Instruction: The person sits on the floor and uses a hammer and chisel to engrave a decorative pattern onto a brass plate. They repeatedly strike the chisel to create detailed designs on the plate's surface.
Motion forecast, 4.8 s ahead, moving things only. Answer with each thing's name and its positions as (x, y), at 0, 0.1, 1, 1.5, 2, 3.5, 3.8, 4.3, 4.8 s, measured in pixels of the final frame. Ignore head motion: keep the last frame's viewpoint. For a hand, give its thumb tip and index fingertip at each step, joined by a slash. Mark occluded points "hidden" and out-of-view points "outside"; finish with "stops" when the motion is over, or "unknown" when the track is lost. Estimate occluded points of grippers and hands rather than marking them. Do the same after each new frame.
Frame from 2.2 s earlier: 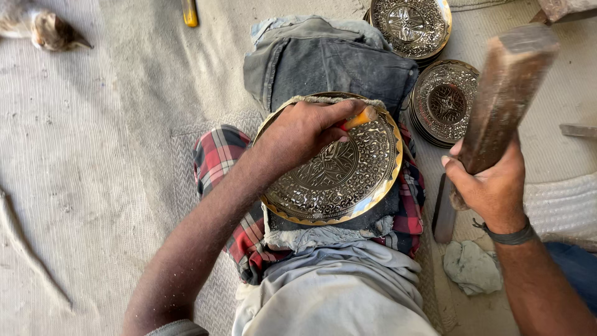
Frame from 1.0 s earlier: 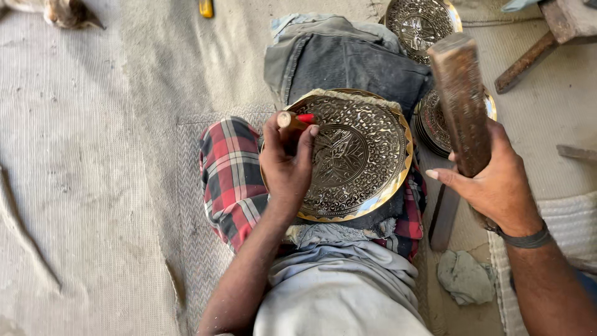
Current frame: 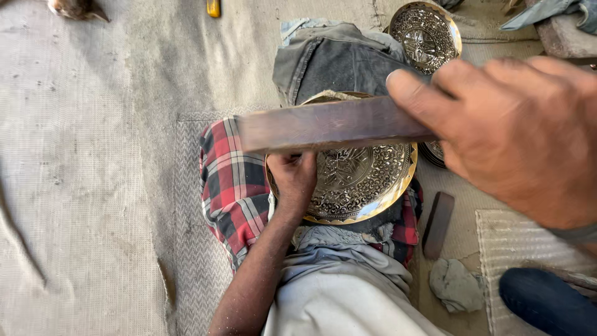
wooden block mallet: (382, 121) (391, 113) (381, 123) (400, 107) (409, 117) (460, 176) (424, 162) (433, 133) (446, 128)
left hand: (314, 138)/(309, 132) (312, 139)/(298, 127) (319, 139)/(311, 141) (326, 137)/(314, 135) (331, 137)/(320, 131) (344, 150)/(336, 121) (348, 149)/(346, 119) (350, 150)/(347, 127) (350, 148)/(352, 118)
right hand: (432, 116)/(399, 82) (438, 109)/(409, 78) (448, 126)/(404, 85) (456, 139)/(427, 79) (463, 133)/(441, 82) (401, 202)/(430, 183) (433, 187)/(454, 155) (467, 161)/(474, 105) (461, 169)/(480, 121)

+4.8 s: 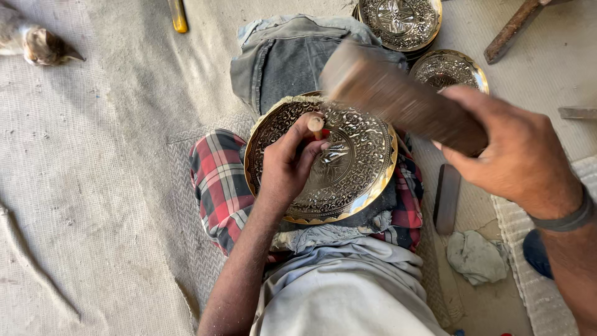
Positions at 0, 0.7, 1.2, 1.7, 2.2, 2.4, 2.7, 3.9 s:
wooden block mallet: (415, 107) (410, 127) (422, 134) (408, 116) (433, 94) (455, 89) (415, 108) (440, 134)
orange-handled chisel: (318, 132) (321, 138) (321, 136) (321, 134) (322, 134) (322, 135) (323, 134) (343, 130)
left hand: (324, 145)/(318, 115) (326, 147)/(317, 111) (327, 146)/(319, 112) (326, 147)/(318, 115) (327, 148)/(320, 118) (327, 148)/(320, 116) (327, 148)/(320, 117) (343, 147)/(351, 111)
right hand: (442, 149)/(447, 95) (452, 150)/(449, 98) (458, 147)/(458, 98) (447, 135)/(455, 89) (443, 141)/(455, 102) (449, 150)/(455, 96) (444, 146)/(450, 96) (421, 175)/(440, 144)

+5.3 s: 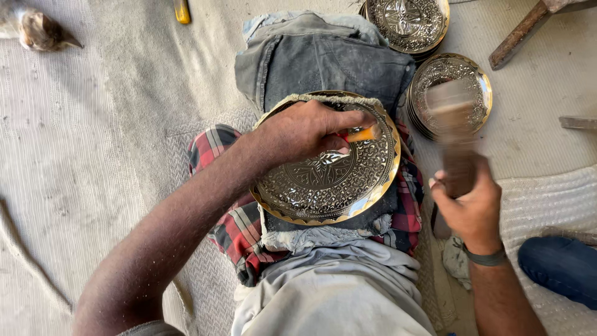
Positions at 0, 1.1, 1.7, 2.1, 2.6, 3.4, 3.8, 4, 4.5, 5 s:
wooden block mallet: (456, 145) (486, 149) (447, 153) (419, 160) (420, 161) (470, 152) (433, 165) (431, 165) (425, 173) (434, 148)
orange-handled chisel: (356, 136) (357, 137) (356, 138) (356, 139) (355, 139) (354, 141) (356, 142) (356, 141) (352, 142) (309, 117)
left hand: (351, 152)/(373, 119) (350, 152)/(377, 126) (348, 153)/(376, 121) (349, 149)/(380, 123) (348, 152)/(379, 124) (346, 147)/(379, 127) (348, 144)/(377, 129) (345, 150)/(376, 130) (342, 153)/(372, 133) (316, 130)/(305, 93)
right hand: (434, 180)/(456, 154) (430, 185)/(456, 164) (430, 184)/(451, 160) (430, 182)/(447, 165) (428, 190)/(445, 168) (432, 185)/(450, 167) (429, 192)/(447, 174) (429, 192)/(448, 172) (422, 199)/(448, 177) (424, 180)/(449, 146)

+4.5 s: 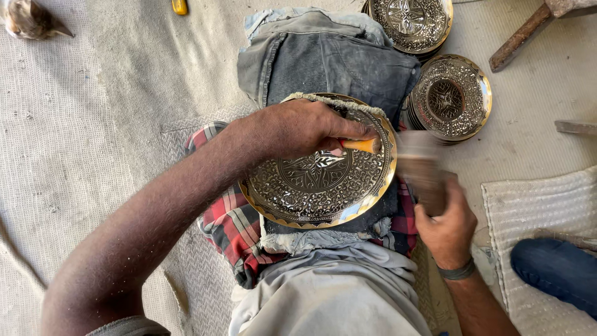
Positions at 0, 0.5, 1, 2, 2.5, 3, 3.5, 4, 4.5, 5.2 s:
wooden block mallet: (424, 175) (435, 151) (421, 90) (414, 98) (413, 90) (407, 107) (418, 86) (405, 111) (434, 92) (415, 97)
orange-handled chisel: (354, 144) (312, 117) (313, 116) (311, 115) (306, 117) (312, 125) (310, 120) (312, 130) stops
left hand: (344, 154)/(375, 135) (320, 130)/(309, 93) (317, 130)/(314, 92) (319, 130)/(305, 93) (316, 131)/(302, 98) (318, 131)/(306, 99) (320, 136)/(302, 105) (324, 138)/(307, 111) (323, 140)/(310, 109) (323, 145)/(311, 115)
right hand: (420, 201)/(447, 180) (424, 183)/(451, 149) (474, 125)/(470, 77) (467, 129)/(461, 74) (464, 132)/(459, 72) (469, 135)/(453, 79) (459, 138)/(456, 79) (470, 142)/(455, 84) (461, 149)/(450, 92) (460, 129)/(474, 81)

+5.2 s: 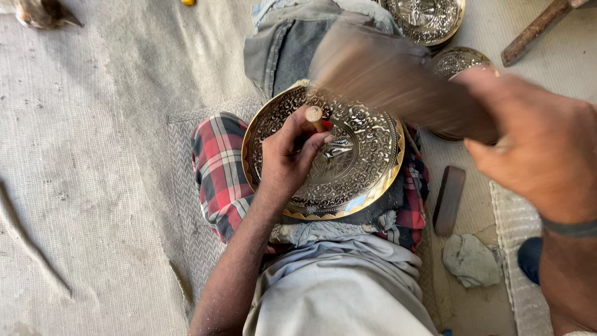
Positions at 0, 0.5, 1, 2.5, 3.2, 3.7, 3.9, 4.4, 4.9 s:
wooden block mallet: (420, 89) (430, 114) (423, 148) (455, 104) (443, 126) (447, 118) (518, 119) (423, 126) (463, 101)
orange-handled chisel: (318, 124) (320, 120) (329, 129) (332, 129) (335, 130) stops
left hand: (327, 139)/(315, 109) (330, 134)/(317, 104) (332, 150)/(332, 113) (333, 148)/(339, 109) (333, 144)/(344, 110) stops
right hand: (466, 121)/(480, 71) (475, 153)/(481, 103) (426, 180)/(448, 143) (455, 168)/(471, 114) (451, 170)/(468, 123) (451, 159)/(474, 116) (455, 147)/(482, 114) (450, 155)/(466, 111) (444, 157)/(466, 126)

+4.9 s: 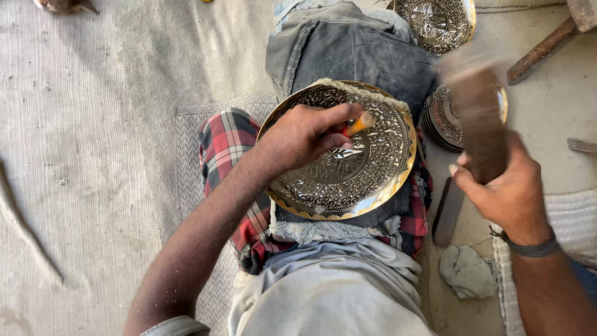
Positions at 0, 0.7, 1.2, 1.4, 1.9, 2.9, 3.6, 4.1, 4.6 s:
wooden block mallet: (478, 117) (517, 110) (480, 123) (527, 113) (523, 117) (467, 117) (414, 116) (396, 100) (409, 106)
orange-handled chisel: (354, 128) (356, 130) (357, 129) (357, 128) (355, 125) (348, 120) (306, 129) (308, 129) (311, 131)
left hand: (352, 144)/(362, 110) (352, 146)/(364, 111) (351, 145)/(364, 112) (351, 145)/(366, 109) (350, 145)/(361, 107) (348, 141)/(352, 101) (321, 136)/(302, 113) (325, 132)/(307, 117) (328, 131)/(311, 119)
right hand: (453, 168)/(478, 141) (457, 164)/(482, 133) (456, 169)/(476, 141) (462, 162)/(488, 133) (458, 162)/(480, 148) (457, 164)/(485, 119) (455, 148)/(452, 101) (454, 107)/(423, 70) (449, 127)/(427, 72)

